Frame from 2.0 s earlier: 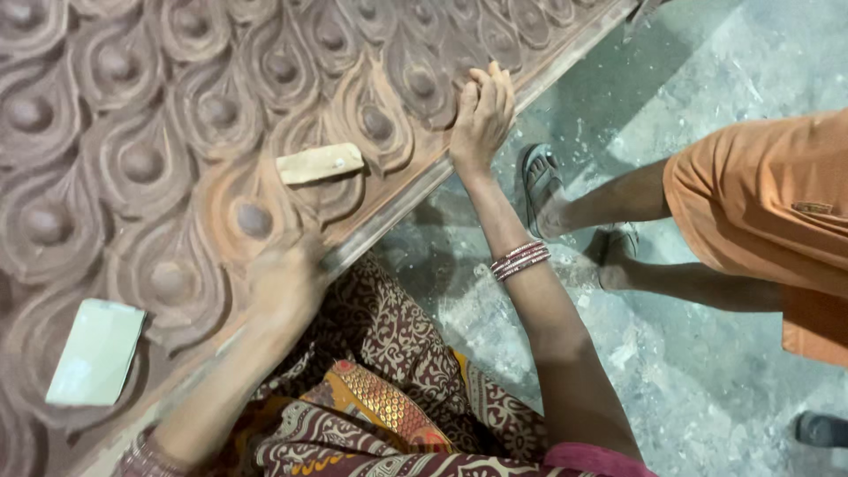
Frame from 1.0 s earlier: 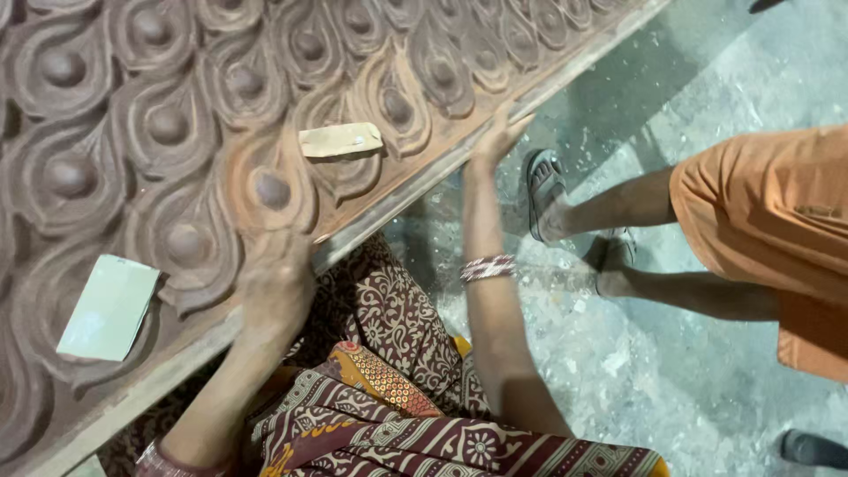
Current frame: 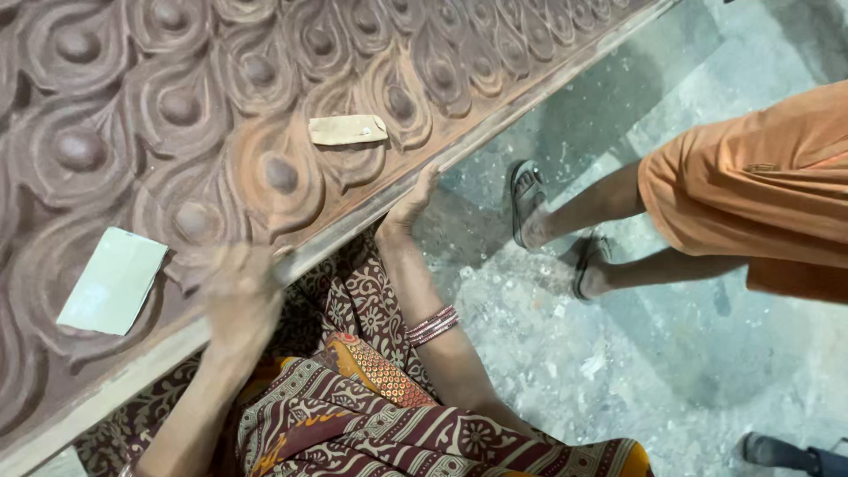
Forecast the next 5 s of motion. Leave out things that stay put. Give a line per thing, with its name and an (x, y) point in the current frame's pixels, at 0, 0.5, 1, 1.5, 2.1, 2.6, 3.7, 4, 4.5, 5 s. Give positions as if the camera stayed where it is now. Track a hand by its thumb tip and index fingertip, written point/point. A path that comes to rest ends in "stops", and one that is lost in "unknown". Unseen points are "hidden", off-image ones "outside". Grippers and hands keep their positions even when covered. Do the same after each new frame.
small tan piece of sandpaper: (281, 253) hidden hidden hidden (233, 266) (203, 280) (162, 317) (170, 286) hidden hidden
left hand: (261, 271)/(266, 266) (339, 219)/(342, 212) (430, 159)/(425, 151) (465, 141)/(463, 140) (217, 287)/(215, 276) (197, 284)/(194, 274) (149, 325)/(151, 322) (159, 302)/(158, 291) (385, 238)/(378, 231) (378, 224)/(377, 214)
right hand: (433, 171)/(424, 157) (447, 177)/(432, 157) (431, 183)/(403, 172) (437, 184)/(403, 176) (477, 168)/(449, 146) (450, 182)/(426, 158) (264, 253)/(254, 233) (290, 253)/(282, 235) (386, 187)/(392, 181) (380, 151)/(395, 136)

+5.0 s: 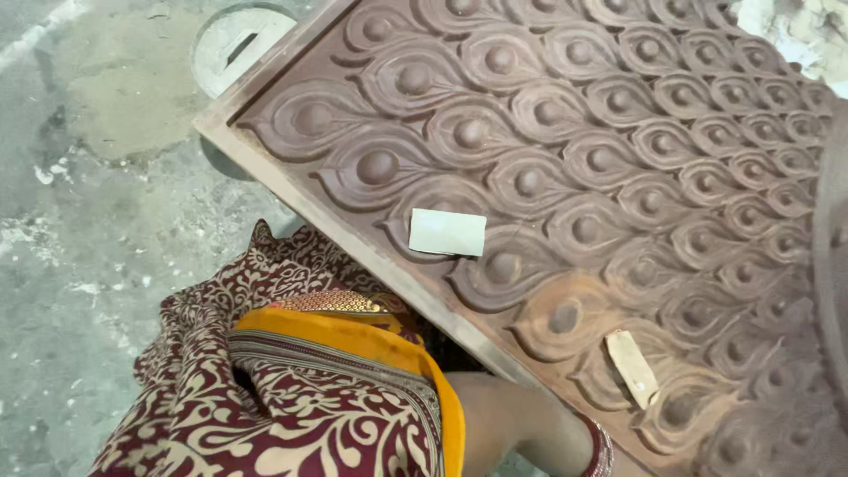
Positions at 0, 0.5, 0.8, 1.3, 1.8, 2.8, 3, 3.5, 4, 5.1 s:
small tan piece of sandpaper: hidden hidden hidden (749, 378) (655, 381) (459, 327) (441, 311) (398, 273) (383, 268) (396, 291)
left hand: (601, 382)/(605, 374) (765, 384)/(771, 375) (753, 392)/(759, 372) (737, 385)/(737, 382) (646, 375)/(646, 375) (459, 336)/(457, 326) (572, 355)/(575, 352) (403, 272)/(405, 270) (375, 273)/(384, 271) (327, 280)/(317, 258)
right hand: (632, 330)/(653, 330) outside outside (831, 407)/outside (835, 406)/outside outside outside outside outside (406, 302)/(402, 293)

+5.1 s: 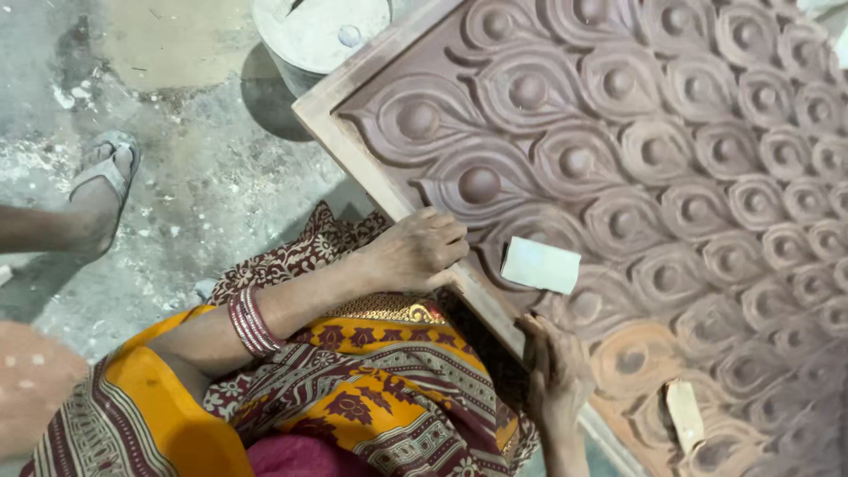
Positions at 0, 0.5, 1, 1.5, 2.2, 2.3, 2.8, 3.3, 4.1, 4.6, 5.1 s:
small tan piece of sandpaper: (529, 318) (487, 265) (492, 257) (471, 264) (440, 242) (455, 267) (434, 265) (393, 229) hidden hidden hidden
left hand: (457, 281)/(454, 252) (414, 45)/(405, 26) outside outside outside (334, 32)/(319, 11) (276, 70)/(281, 51) (254, 72)/(273, 57) (248, 66)/(277, 61) (249, 66)/(280, 67) (266, 65)/(285, 65)
right hand: (538, 334)/(539, 324) (507, 297)/(503, 261) (501, 282)/(500, 246) (478, 279)/(481, 254) (443, 253)/(449, 247) (449, 267)/(457, 263) (429, 260)/(430, 251) (387, 236)/(393, 225) (341, 186)/(343, 176) (351, 199)/(357, 191) (354, 195)/(366, 191)

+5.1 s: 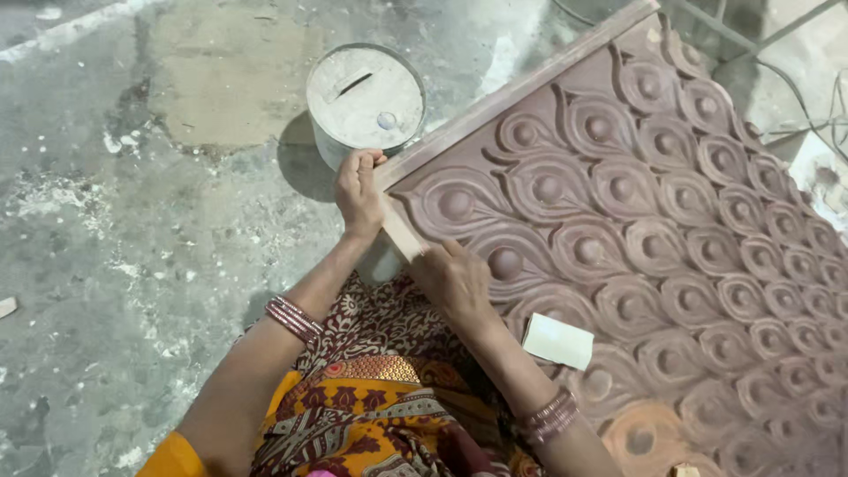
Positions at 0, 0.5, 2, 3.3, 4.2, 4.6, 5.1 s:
small tan piece of sandpaper: hidden hidden (465, 318) (479, 314) (462, 335) (485, 309) hidden
left hand: (369, 161)/(379, 163) (379, 162)/(383, 164) (402, 171)/(400, 168) (431, 223)/(423, 210) (458, 69)/(481, 95) (437, 195)/(449, 201) (478, 322)/(497, 284)
right hand: (418, 264)/(429, 262) (415, 268)/(432, 261) (464, 314)/(465, 297) (470, 333)/(487, 308) (476, 324)/(472, 314) (495, 318)/(494, 303) (464, 314)/(482, 289)

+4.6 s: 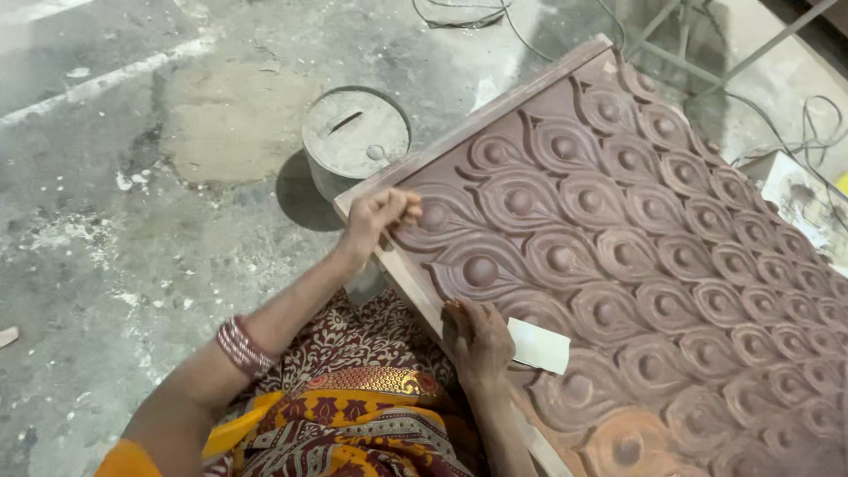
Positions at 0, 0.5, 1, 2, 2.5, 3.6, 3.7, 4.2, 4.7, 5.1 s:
small tan piece of sandpaper: (452, 306) hidden hidden hidden hidden (428, 267) (428, 264) (474, 319) (485, 348) (455, 295)
left hand: (397, 199)/(411, 205) (447, 320)/(462, 281) (461, 311)/(457, 302) (476, 343)/(473, 338) (494, 383)/(504, 378) (431, 276)/(424, 264) (433, 279)/(428, 270) (475, 317)/(466, 312) (476, 345)/(482, 338) (441, 298)/(453, 294)
right hand: (463, 314)/(460, 299) (433, 313)/(448, 287) (492, 329)/(499, 307) (552, 277)/(554, 254) (541, 127)/(508, 131) (568, 267)/(585, 240) (568, 270)/(585, 245) (567, 267)/(585, 244) (576, 267)/(594, 247) (578, 266)/(595, 248)

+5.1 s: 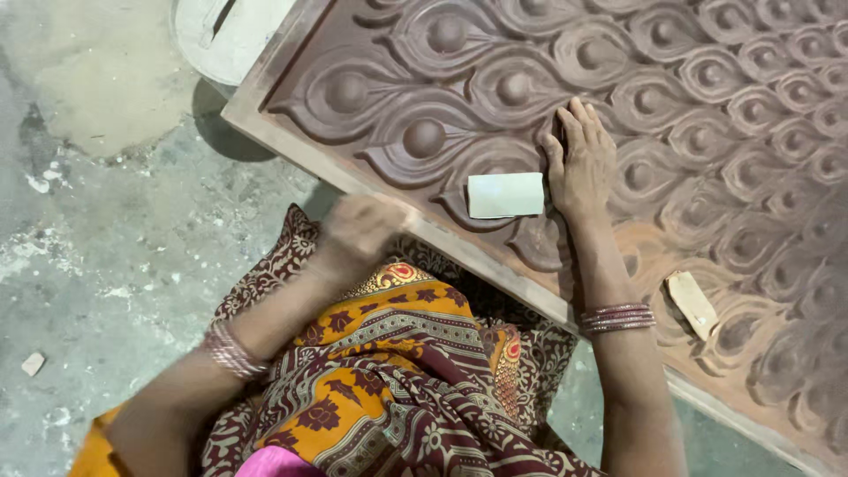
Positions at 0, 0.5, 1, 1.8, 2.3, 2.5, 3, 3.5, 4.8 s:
small tan piece of sandpaper: (409, 217) (362, 195) (349, 208) (261, 134) (289, 161) (236, 127) (286, 143) (295, 169) hidden
pale green folded sandpaper sheet: (505, 195) (505, 195) (505, 195) (505, 195) (505, 195) (505, 195) (505, 195) (505, 195) (478, 249)
left hand: (396, 225)/(406, 217) (365, 223)/(356, 193) (340, 226)/(334, 176) (258, 150)/(262, 136) (286, 166)/(284, 172) (246, 128)/(243, 130) (268, 138)/(281, 141) (273, 147)/(280, 152) (284, 102)/(280, 117)
right hand: (545, 138)/(561, 109) (542, 136)/(554, 107) (545, 139)/(556, 109) (553, 143)/(563, 115) (548, 140)/(556, 114) (552, 139)/(560, 113) (554, 134)/(564, 109) (558, 135)/(563, 112) (452, 255)/(468, 205)

